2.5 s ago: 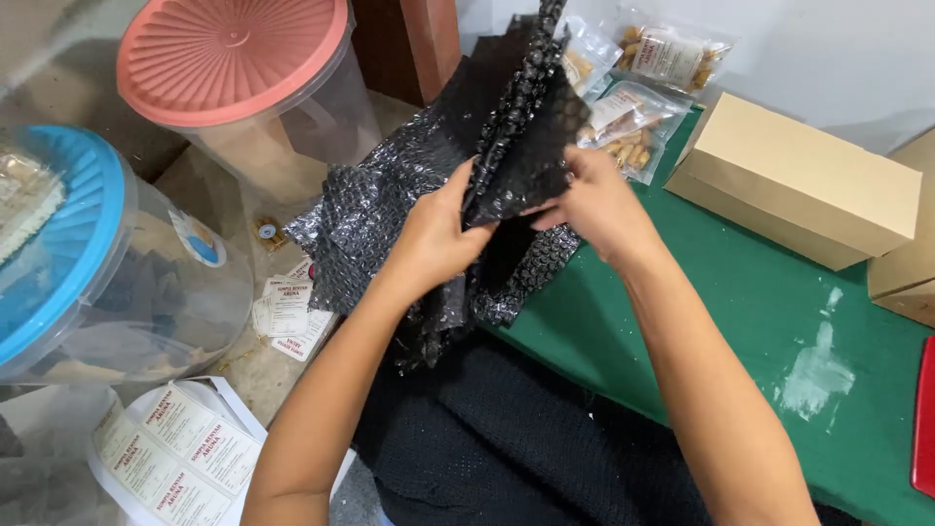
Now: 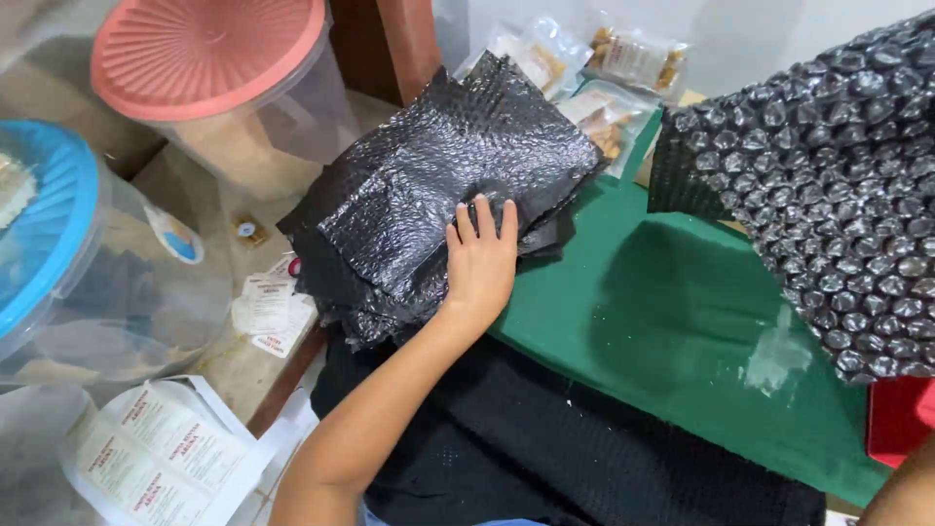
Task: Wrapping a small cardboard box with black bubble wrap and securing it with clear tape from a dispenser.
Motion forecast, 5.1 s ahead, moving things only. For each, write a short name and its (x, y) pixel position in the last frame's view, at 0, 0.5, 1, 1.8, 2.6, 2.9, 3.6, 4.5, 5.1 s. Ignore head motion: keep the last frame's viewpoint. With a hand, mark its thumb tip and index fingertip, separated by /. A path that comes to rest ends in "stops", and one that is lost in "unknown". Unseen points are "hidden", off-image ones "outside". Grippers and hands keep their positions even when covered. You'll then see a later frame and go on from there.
large black bubble wrap sheet: hidden hidden (728, 243) (684, 291) (829, 152) (698, 177) (646, 208) (626, 233) (601, 250)
left hand: (499, 239)/(506, 203) (653, 268)/(603, 127) (625, 260)/(634, 248) (648, 330)/(654, 318) (515, 158)/(520, 155) (443, 14)/(475, 14) (495, 141)/(494, 138) (468, 193)/(477, 99) (433, 267)/(440, 214)

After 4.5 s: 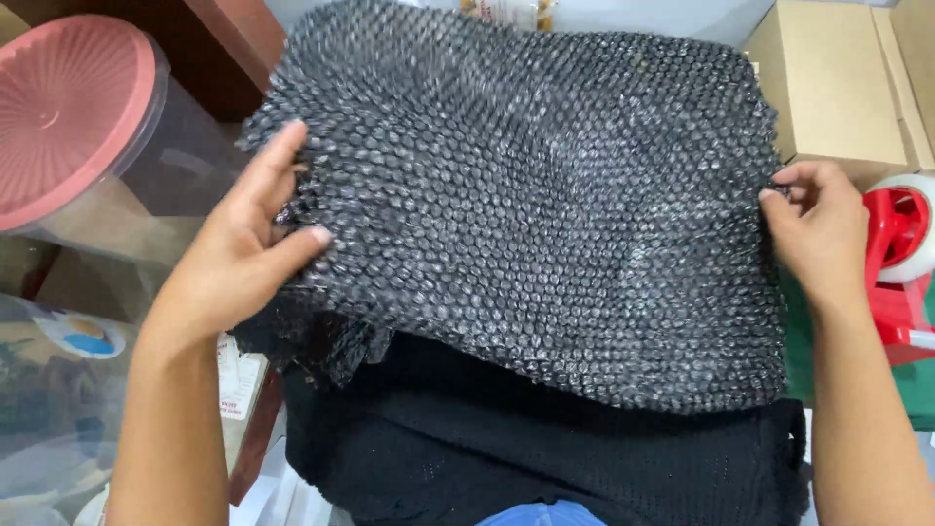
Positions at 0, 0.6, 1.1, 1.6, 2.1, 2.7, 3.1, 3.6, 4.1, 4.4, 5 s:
large black bubble wrap sheet: (533, 212) (516, 235) (480, 233) (486, 231) (549, 243) (606, 215) (622, 244) (614, 254) (626, 267) (626, 267) (633, 271)
small oblong cardboard box: (674, 113) (674, 113) (735, 103) (719, 94) (734, 88) outside outside (729, 80) (618, 180) (603, 194) (606, 193)
left hand: (325, 233)/(302, 129) (324, 314)/(325, 251) (304, 284)/(308, 223) (381, 198)/(344, 127) (627, 141)/(622, 81) (664, 86)/(677, 40) (690, 95)/(690, 46) (615, 350)/(610, 302) (537, 340)/(536, 313) (425, 285)/(379, 240) (458, 288)/(443, 219)
right hand: (770, 197)/(777, 183) (722, 187)/(718, 176) (741, 106)/(717, 148) (732, 99)/(733, 116) (719, 85)/(733, 102) outside outside (874, 103)/(829, 83) (724, 190)/(706, 180) (703, 191)/(692, 188) (705, 288)/(728, 241)

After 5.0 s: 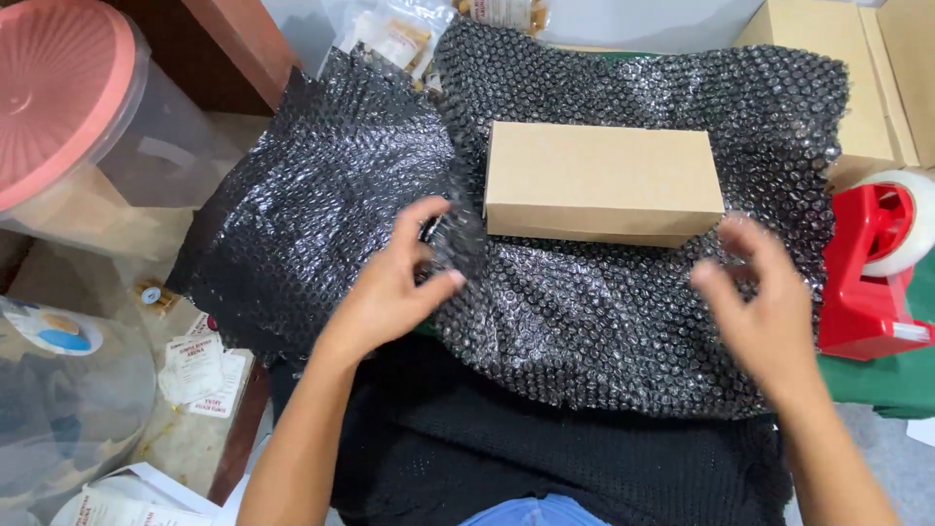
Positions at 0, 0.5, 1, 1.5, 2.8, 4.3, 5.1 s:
large black bubble wrap sheet: (628, 256) (608, 252) (604, 225) (620, 164) (625, 250) (636, 171) (623, 162)
left hand: (455, 273)/(438, 203) (386, 249)/(400, 218) (386, 238)/(381, 191) (433, 122)/(399, 92) (602, 253)/(598, 219) (611, 101)/(558, 94) (433, 174)/(429, 177)
right hand: (699, 272)/(722, 226) (704, 374)/(699, 337) (725, 280)/(688, 233) (725, 133)/(743, 116) (644, 196)/(643, 147) (733, 147)/(756, 117) (618, 168)/(621, 128)

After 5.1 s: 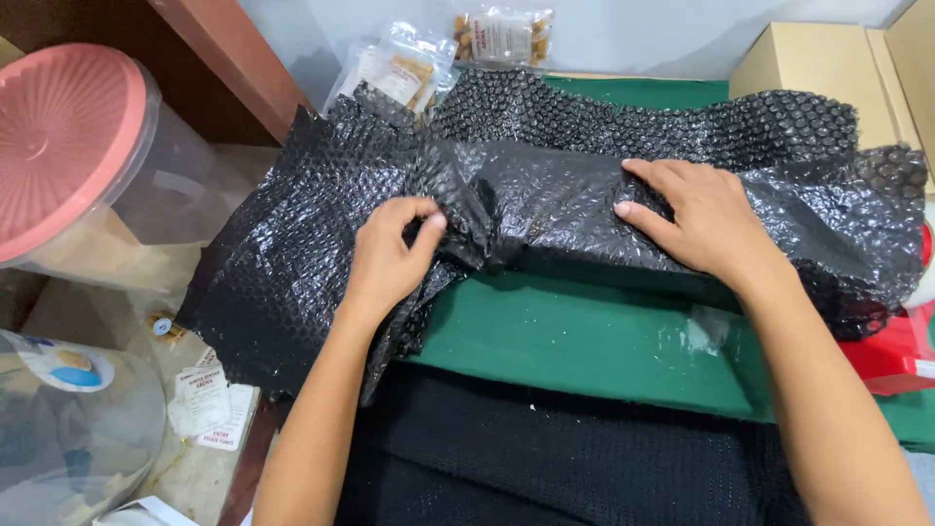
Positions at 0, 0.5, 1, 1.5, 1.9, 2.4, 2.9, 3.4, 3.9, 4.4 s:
large black bubble wrap sheet: (628, 197) (622, 200) (633, 194) (647, 199) (644, 197) (643, 196) (643, 200) (645, 200) (651, 198) (646, 218)
left hand: (435, 216)/(432, 217) (432, 226)/(414, 153) (465, 190)/(478, 158) (645, 204)/(642, 165) (656, 211)/(644, 169) (655, 216)/(641, 167) (652, 220)/(640, 168) (652, 220)/(638, 168) (653, 222)/(637, 173) (595, 205)/(618, 185)
right hand: (622, 207)/(624, 165) (621, 205)/(624, 165) (641, 192)/(633, 154) (692, 213)/(713, 167) (845, 169)/(870, 131) (794, 115)/(807, 87) (643, 134)/(642, 96) (644, 105)/(649, 107) (668, 135)/(675, 104) (671, 196)/(670, 192)

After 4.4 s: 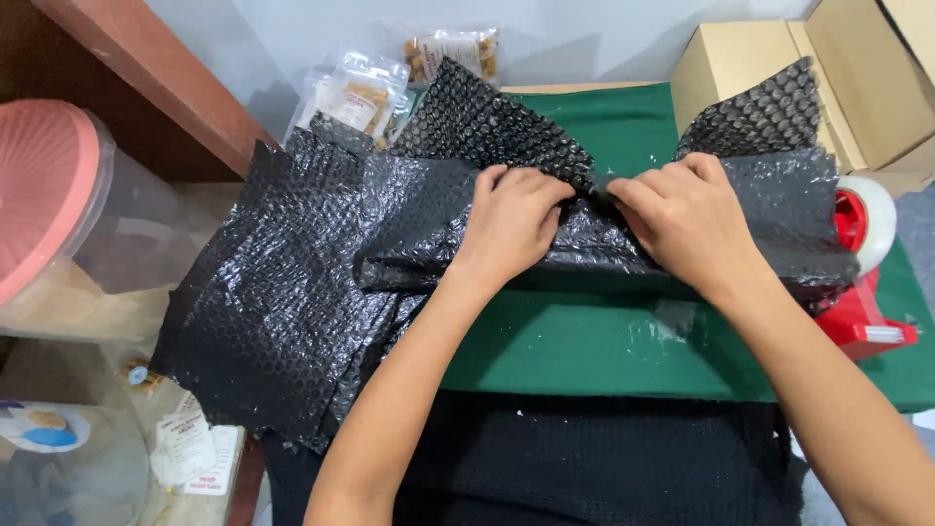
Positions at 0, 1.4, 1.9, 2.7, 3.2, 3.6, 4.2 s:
large black bubble wrap sheet: (599, 219) (571, 234) (576, 234) (596, 241) (591, 245) (598, 242) (596, 239)
left hand: (551, 212)/(570, 191) (390, 192)/(419, 181) (379, 205)/(405, 163) (601, 247)/(605, 210) (598, 245)/(604, 213) (562, 236)/(572, 208) (436, 224)/(444, 206)
right hand: (620, 197)/(618, 193) (641, 236)/(625, 222) (640, 237)/(627, 225) (873, 199)/(848, 169) (807, 204)/(790, 166) (584, 298)/(597, 237) (592, 278)/(600, 231)

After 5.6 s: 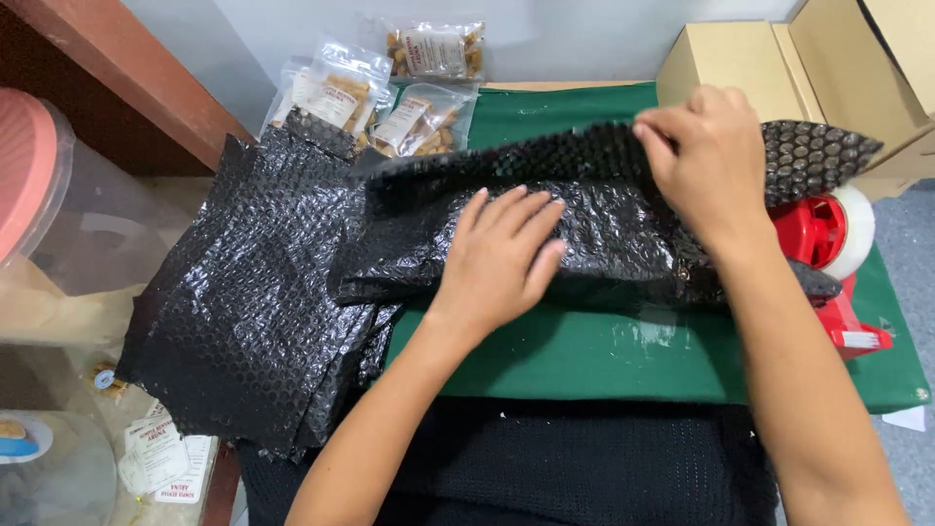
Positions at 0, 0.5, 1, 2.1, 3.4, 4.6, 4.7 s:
large black bubble wrap sheet: (584, 219) (584, 199) (578, 199) (607, 206) (577, 191) (585, 183) (581, 181)
left hand: (562, 245)/(561, 208) (547, 180)/(538, 176) (544, 177)/(543, 167) (571, 325)/(591, 306) (568, 139)/(574, 125) (509, 88)/(498, 91) (478, 123)/(474, 123)
right hand: (637, 127)/(640, 123) (577, 167)/(583, 185) (602, 160)/(593, 164) (586, 200)/(573, 187) (681, 153)/(650, 151) (649, 121)/(655, 112) (610, 145)/(609, 135)

